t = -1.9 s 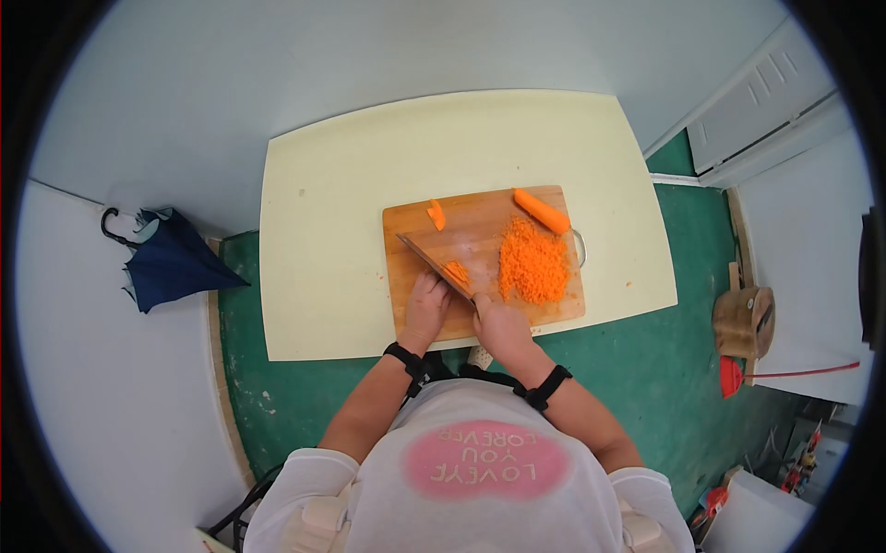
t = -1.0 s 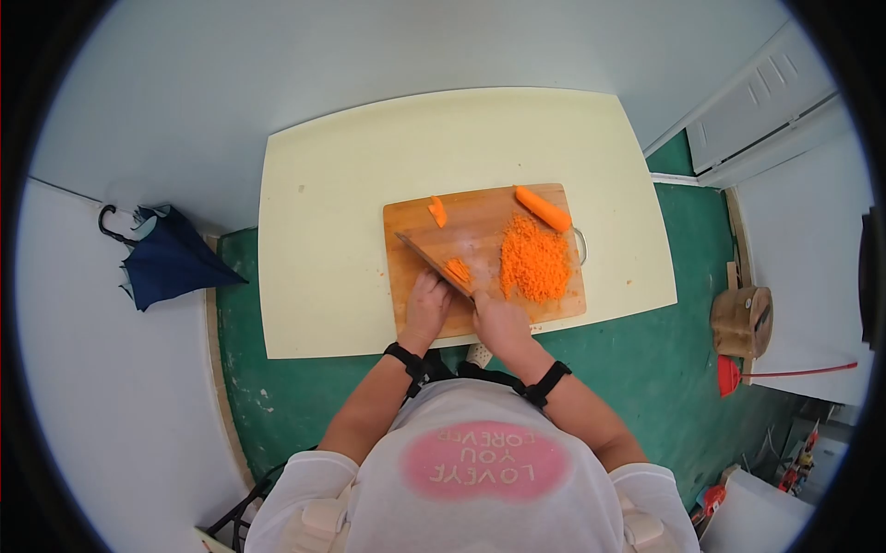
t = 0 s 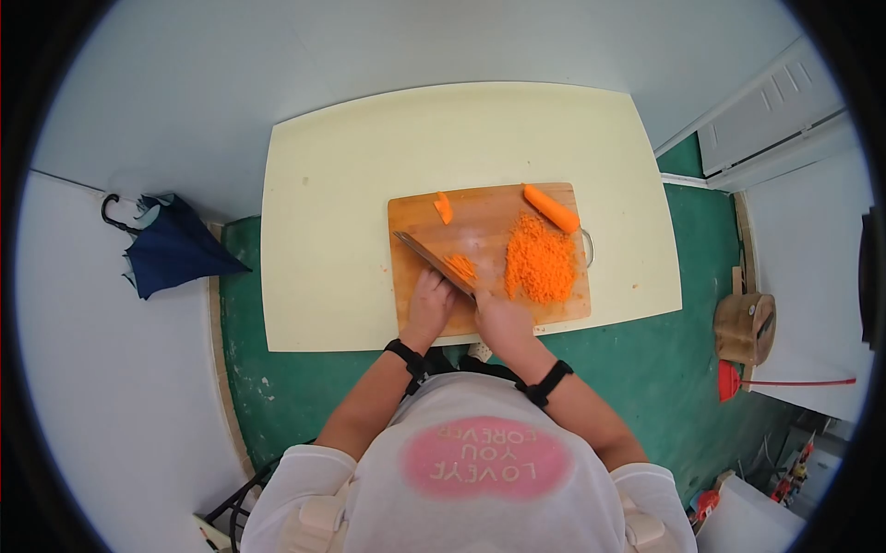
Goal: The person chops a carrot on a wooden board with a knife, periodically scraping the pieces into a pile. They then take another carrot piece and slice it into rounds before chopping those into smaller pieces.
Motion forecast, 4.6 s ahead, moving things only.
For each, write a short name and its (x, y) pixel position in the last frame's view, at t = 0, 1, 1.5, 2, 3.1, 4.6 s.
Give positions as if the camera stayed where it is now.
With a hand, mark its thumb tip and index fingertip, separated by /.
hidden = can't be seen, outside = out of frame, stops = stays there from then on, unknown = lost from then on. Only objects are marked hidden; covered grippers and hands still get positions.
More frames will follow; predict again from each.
kitchen cleaver: (438, 264) (449, 262) (428, 254) (429, 255) (511, 268) (472, 234)
left hand: (454, 289)/(457, 275) (454, 292)/(453, 283) (454, 292)/(455, 280) (454, 292)/(453, 283) (456, 279)/(473, 263) (463, 272)/(468, 265)
right hand: (481, 306)/(483, 303) (487, 307)/(489, 300) (466, 295)/(470, 287) (468, 297)/(472, 291) (529, 325)/(534, 316) (469, 298)/(480, 292)

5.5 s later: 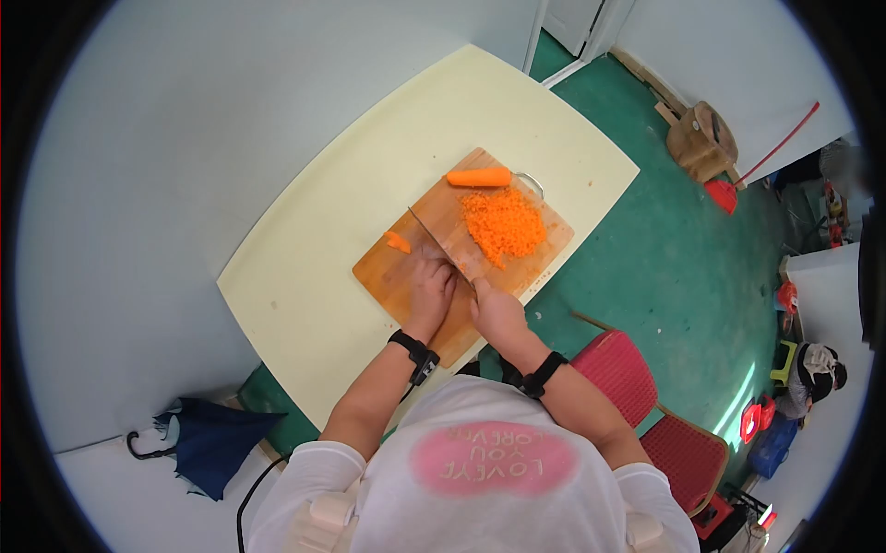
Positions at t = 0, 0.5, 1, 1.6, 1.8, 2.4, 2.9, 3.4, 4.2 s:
kitchen cleaver: (442, 246) (442, 248) (441, 239) (432, 247) (432, 239) (461, 237) (498, 241) (509, 242) (509, 251)
left hand: (452, 276)/(452, 269) (453, 275)/(451, 269) (453, 280)/(449, 273) (449, 280)/(448, 273) (450, 279)/(449, 273) (450, 275)/(449, 266) (456, 255)/(459, 254) (468, 264)/(462, 262) (443, 265)/(437, 261)
right hand: (472, 301)/(478, 289) (475, 300)/(480, 289) (469, 286)/(474, 274) (468, 297)/(472, 287) (463, 285)/(468, 275) (489, 291)/(494, 280) (518, 299)/(523, 287) (526, 300)/(531, 288) (527, 307)/(531, 297)

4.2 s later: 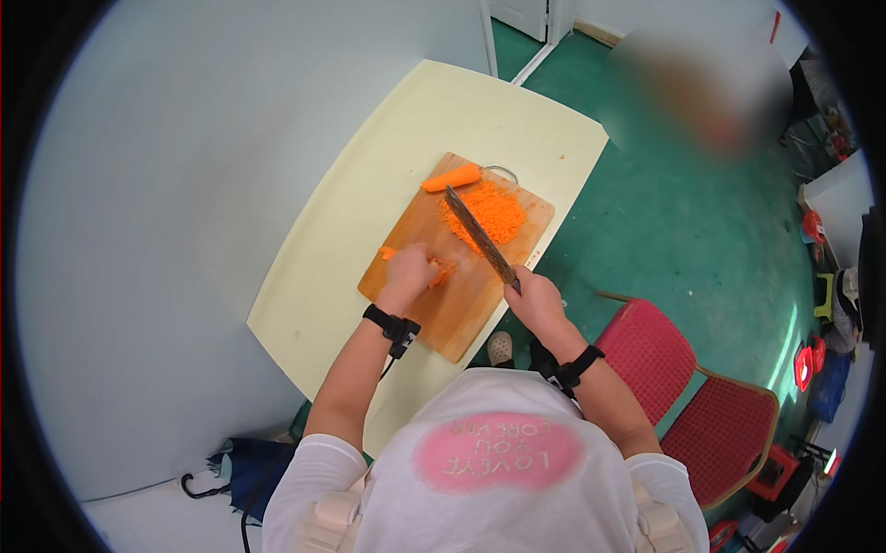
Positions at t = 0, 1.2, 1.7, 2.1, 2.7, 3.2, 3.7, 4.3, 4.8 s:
kitchen cleaver: (480, 236) (455, 248) (445, 257) (439, 261) (432, 260) (425, 261) stops
left hand: (430, 264)/(425, 262) (436, 277)/(426, 267) (443, 285)/(437, 274) (447, 287)/(435, 270) (443, 284)/(434, 271) (443, 282)/(441, 273) stops
right hand: (509, 285)/(512, 276) (496, 298)/(496, 296) (486, 302)/(486, 296) (481, 301)/(482, 296) (472, 301)/(473, 286) (462, 301)/(467, 294) stops

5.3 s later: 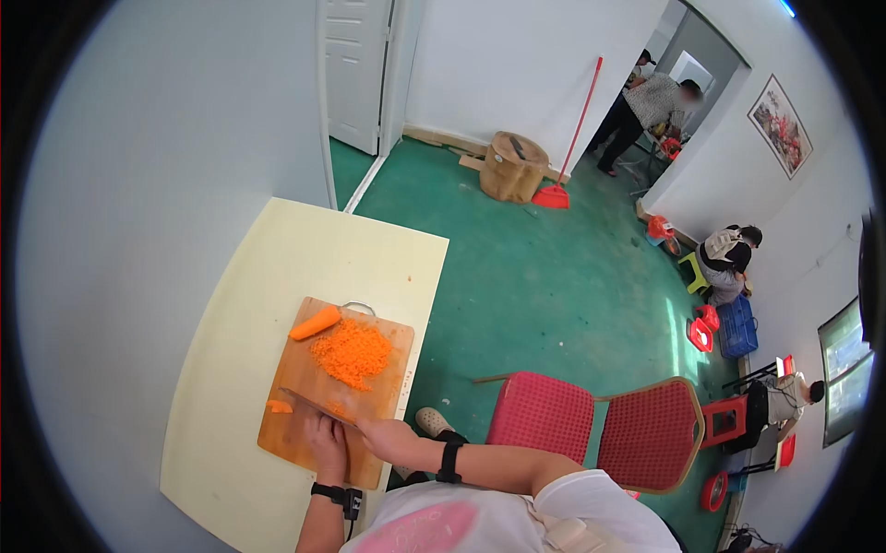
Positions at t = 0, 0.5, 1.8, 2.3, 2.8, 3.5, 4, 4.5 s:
kitchen cleaver: (320, 408) (315, 405) (314, 406) (315, 406) (322, 402) (309, 403) (307, 399) (301, 400)
right hand: (365, 435)/(361, 424) (362, 433)/(362, 425) (363, 435)/(364, 429) (360, 433)/(359, 426) (359, 430)/(361, 420) (350, 431)/(353, 423) (347, 430)/(348, 420) (341, 430)/(345, 420)

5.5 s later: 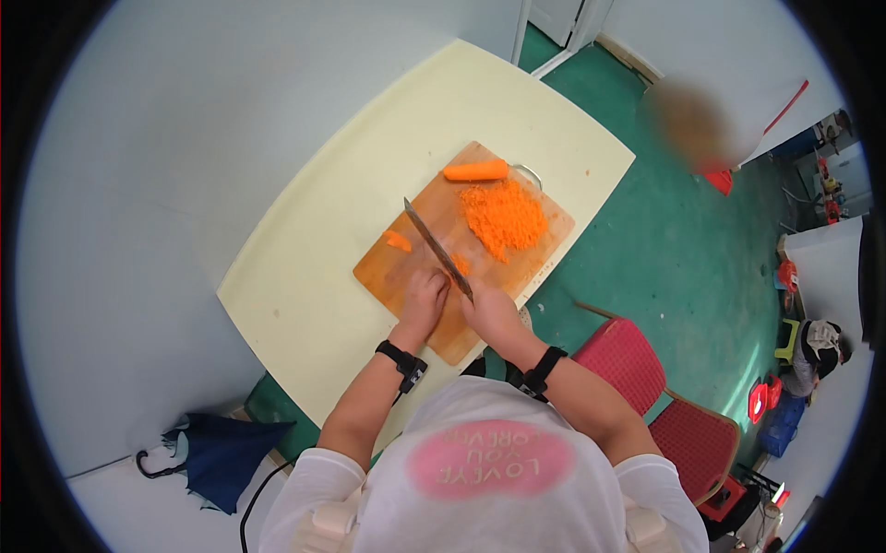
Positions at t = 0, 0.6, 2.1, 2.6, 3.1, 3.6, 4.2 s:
kitchen cleaver: (438, 247) (442, 247) (429, 244) (430, 245) (436, 242) (452, 233) (457, 232)
bunch of carrot strips: (458, 264) (457, 270) (457, 265) (458, 266) (460, 264) (469, 264) (480, 263)
left hand: (446, 287)/(445, 282) (443, 290)/(441, 284) (437, 285)/(435, 280) (434, 286)/(432, 281) (430, 289)/(424, 285) (451, 280)/(445, 278) (390, 245)/(395, 238)
right hand: (463, 297)/(470, 288) (466, 299)/(470, 286) (450, 293)/(454, 283) (447, 296)/(452, 285) (454, 290)/(460, 275) (472, 284)/(477, 268) (480, 280)/(484, 257)

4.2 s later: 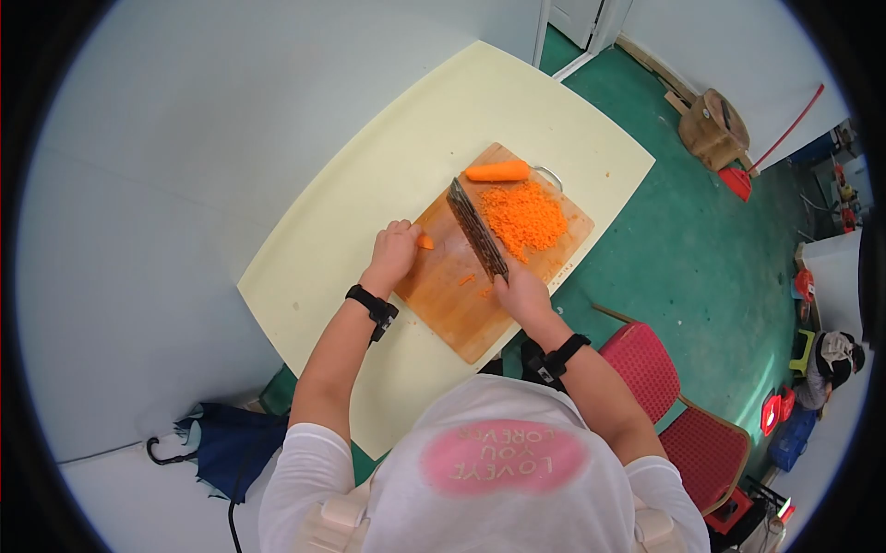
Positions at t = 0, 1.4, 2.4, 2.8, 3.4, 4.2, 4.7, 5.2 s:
kitchen cleaver: (478, 231) (442, 263) (461, 253) (438, 267) (435, 258) (433, 264) (432, 257) (429, 251)
small carrot slices: (422, 241) (432, 301) (459, 280) (465, 276) stops
left hand: (412, 242)/(417, 236) (427, 305)/(427, 301) (452, 293)/(452, 284) stops
right hand: (499, 279)/(504, 257) (484, 297)/(485, 288) (496, 294)/(502, 285) (480, 312)/(486, 303) (477, 303)/(483, 295) (478, 308)/(485, 299) (474, 297)/(481, 294) (467, 293)/(474, 285)

